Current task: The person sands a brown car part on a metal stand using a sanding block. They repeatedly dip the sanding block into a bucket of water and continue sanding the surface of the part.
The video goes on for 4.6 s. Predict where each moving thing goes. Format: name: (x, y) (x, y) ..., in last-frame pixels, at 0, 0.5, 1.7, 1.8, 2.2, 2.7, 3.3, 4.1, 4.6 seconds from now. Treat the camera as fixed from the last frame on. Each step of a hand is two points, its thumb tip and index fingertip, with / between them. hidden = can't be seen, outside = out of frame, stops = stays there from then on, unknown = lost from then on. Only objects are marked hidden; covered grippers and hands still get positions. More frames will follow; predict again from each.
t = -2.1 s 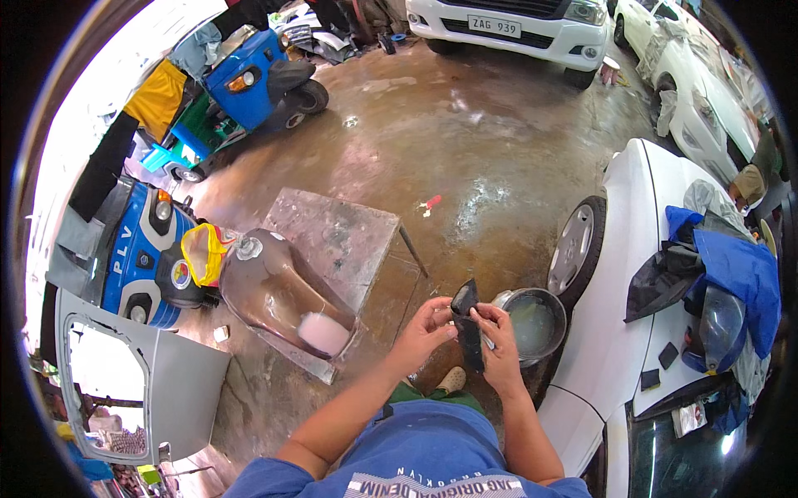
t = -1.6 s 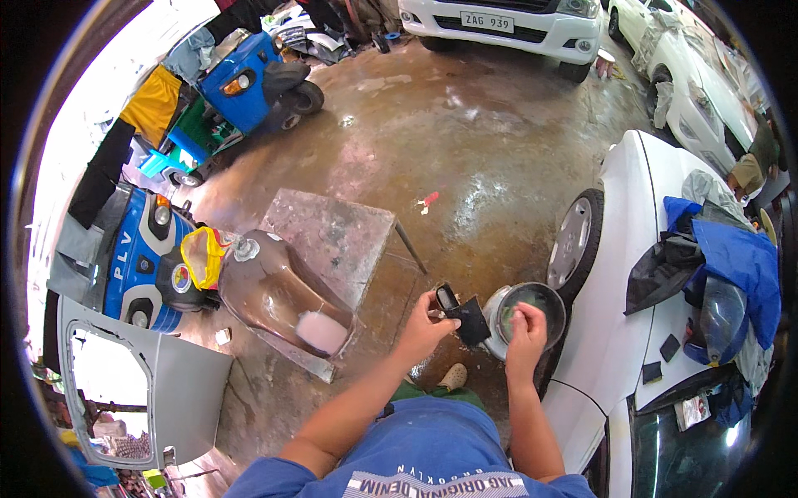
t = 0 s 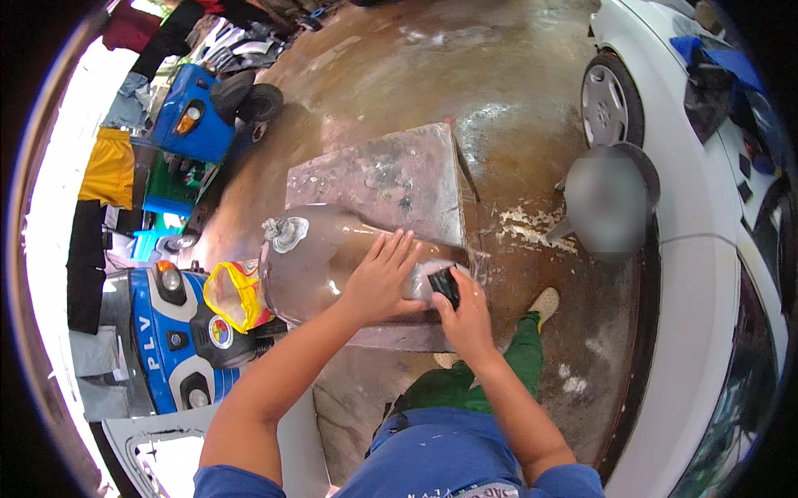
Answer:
black sanding block: (444, 285) (434, 300) (427, 284) (446, 254) (458, 251) (430, 295) (459, 253) (435, 292) (465, 266)
left hand: (422, 301)/(417, 246) (410, 319)/(418, 251) (412, 318)/(418, 247) (413, 319)/(422, 247) (416, 320)/(426, 248) (412, 320)/(422, 253) (410, 322)/(427, 263) (402, 325)/(419, 264) (409, 322)/(427, 262)
right hand: (439, 295)/(450, 275) (423, 308)/(439, 291) (419, 282)/(436, 271) (432, 263)/(449, 253) (441, 261)/(456, 253) (427, 293)/(443, 280) (450, 258)/(464, 248) (430, 293)/(445, 280) (453, 270)/(465, 261)

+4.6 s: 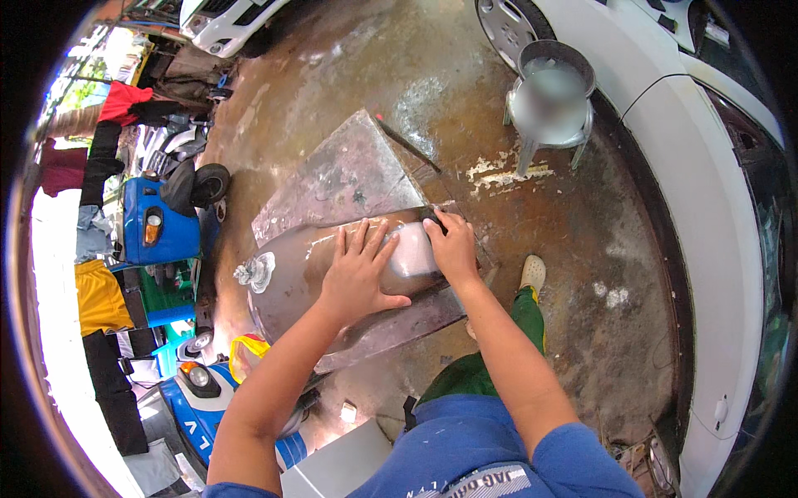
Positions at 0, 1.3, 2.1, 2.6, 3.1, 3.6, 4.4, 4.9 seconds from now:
black sanding block: (435, 223) (439, 255) (437, 259) (417, 247) (409, 202) (405, 255) (403, 226) (413, 221)
left hand: (407, 302)/(394, 236) (402, 301)/(385, 237) (402, 302)/(384, 237) (407, 297)/(376, 228) (412, 292)/(380, 220) (413, 295)/(379, 222) (410, 299)/(386, 221) (414, 298)/(390, 221)
right hand: (425, 232)/(434, 219) (433, 253)/(441, 240) (431, 259)/(440, 245) (410, 253)/(420, 234) (404, 219)/(415, 204) (398, 246)/(407, 229) (395, 229)/(404, 215) (405, 230)/(416, 215)

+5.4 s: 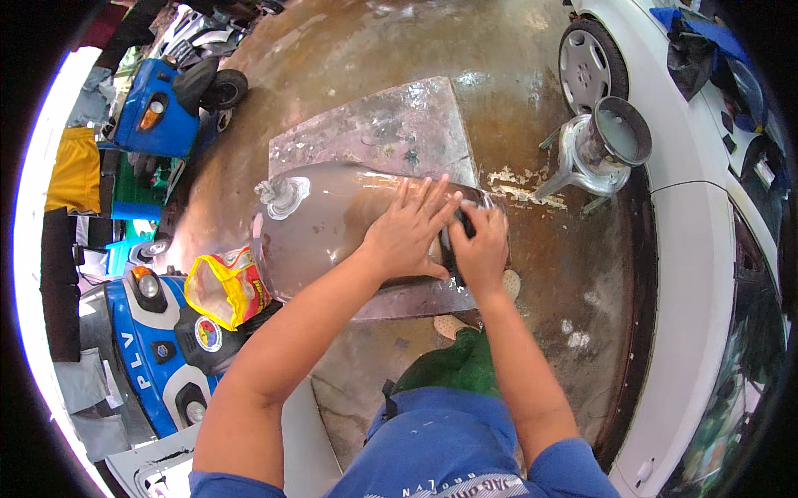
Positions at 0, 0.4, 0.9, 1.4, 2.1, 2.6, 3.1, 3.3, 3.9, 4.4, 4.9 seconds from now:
black sanding block: (460, 227) (475, 208) (465, 248) (474, 204) (475, 220) (473, 216) (457, 244) (464, 203) (459, 227) (479, 205) (474, 251)
right hand: (455, 219)/(467, 206) (461, 213)/(474, 203) (452, 251)/(469, 231) (463, 219)/(475, 203) (465, 226)/(475, 210) (467, 223)/(479, 208) (449, 246)/(459, 224) (455, 218)/(464, 198) (454, 236)/(464, 215) (472, 214)/(483, 202) (469, 245)/(480, 233)

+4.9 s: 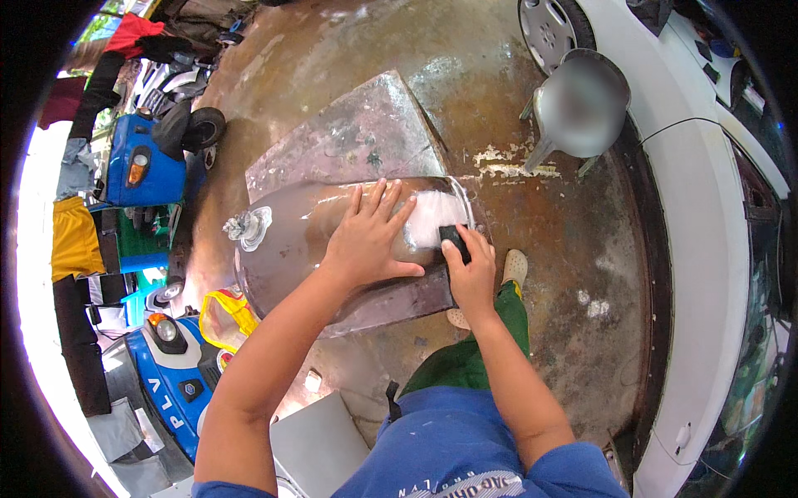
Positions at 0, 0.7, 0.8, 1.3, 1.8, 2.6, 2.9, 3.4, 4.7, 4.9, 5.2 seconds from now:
black sanding block: (454, 242) (450, 184) (458, 220) (581, 318) (630, 344) (649, 341) (650, 342) (663, 295) (572, 94) (577, 96) (600, 87)
worn black sandpaper sheet: hidden hidden hidden hidden hidden hidden hidden hidden (613, 97) (620, 100) (648, 89)
right hand: (447, 237)/(458, 221) (452, 191)/(460, 180) (453, 222)/(462, 209) (578, 320)/(583, 307) (630, 342)/(633, 332) (645, 343)/(647, 337) (652, 336)/(653, 330) (660, 283)/(661, 288) (693, 65)/(702, 65) (693, 58)/(699, 57) (685, 56)/(680, 54)

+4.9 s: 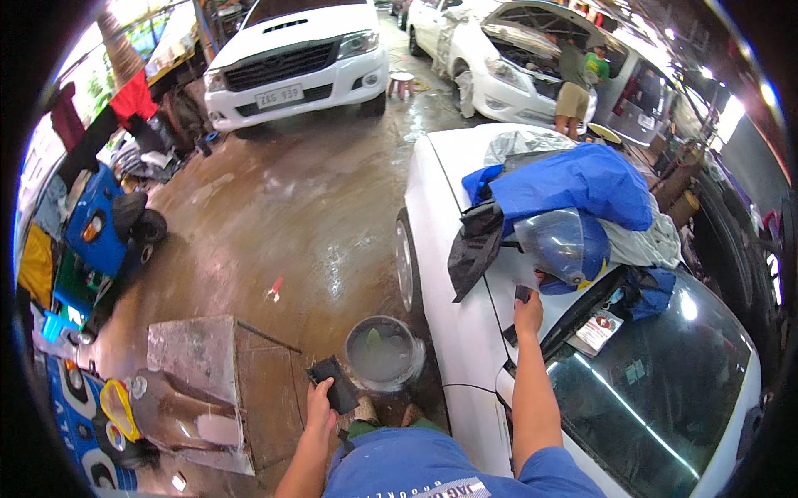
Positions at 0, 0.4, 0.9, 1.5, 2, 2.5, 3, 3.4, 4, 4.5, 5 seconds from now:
black sanding block: (325, 373) (332, 376) (338, 379) (365, 379) (366, 375) (402, 366) (422, 379) (376, 363) (343, 378) (370, 398) (378, 402)
worn black sandpaper sheet: (338, 391) (347, 393) (354, 400) (375, 400) (370, 403) (371, 368) (387, 393) (268, 328) (211, 334) stops
folded black sandpaper piece: (522, 294) (476, 319) (479, 337) (410, 366) (377, 389) (389, 387) (424, 394) (383, 372) (345, 381) (389, 405) (341, 404)
left hand: (330, 380)/(326, 372) (338, 383)/(336, 377) (346, 387)/(341, 379) (367, 385)/(362, 379) (361, 384)/(357, 378) (369, 376)/(375, 369) (369, 383)/(382, 384) (251, 337)/(261, 336) (316, 355)/(332, 357) (340, 389)/(356, 386) (340, 398)/(341, 391)
right hand: (515, 299)/(527, 294) (470, 322)/(469, 318) (470, 338)/(469, 337) (418, 379)/(412, 367) (390, 406)/(389, 388) (390, 396)/(399, 364) (434, 375)/(422, 381) (385, 354)/(380, 357) (348, 363)/(347, 367) (392, 386)/(388, 379) (381, 402)/(368, 389)

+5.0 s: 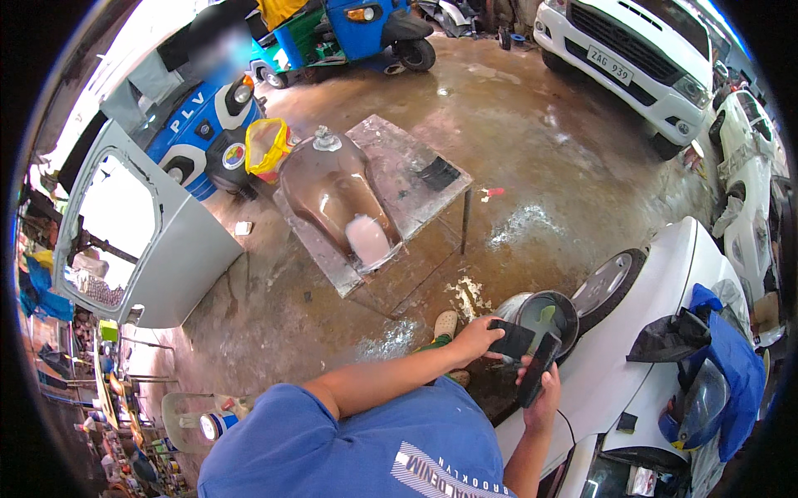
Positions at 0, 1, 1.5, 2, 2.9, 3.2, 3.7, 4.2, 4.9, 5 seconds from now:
black sanding block: (539, 369) (467, 363) hidden hidden (392, 313) (387, 317) (415, 335) (512, 343) (513, 261) (511, 262)
folded black sandpaper piece: (511, 339) hidden hidden hidden hidden hidden (412, 259) (442, 176) (449, 162) (449, 162)
left hand: (504, 331)/(507, 326) (402, 291)/(406, 270) (360, 262)/(380, 231) (335, 276)/(356, 250) (389, 309)/(405, 307) (385, 307)/(399, 306) (412, 253)/(420, 249) (431, 183)/(437, 170) (497, 259)/(504, 249) (498, 261)/(505, 249)
right hand: (547, 372)/(540, 351) (469, 369)/(472, 353) (355, 302)/(375, 272) (360, 302)/(382, 274) (370, 329)/(391, 314) (367, 334)/(385, 315) (404, 350)/(436, 328) (502, 358)/(525, 342) (506, 279)/(529, 249) (506, 281)/(528, 250)

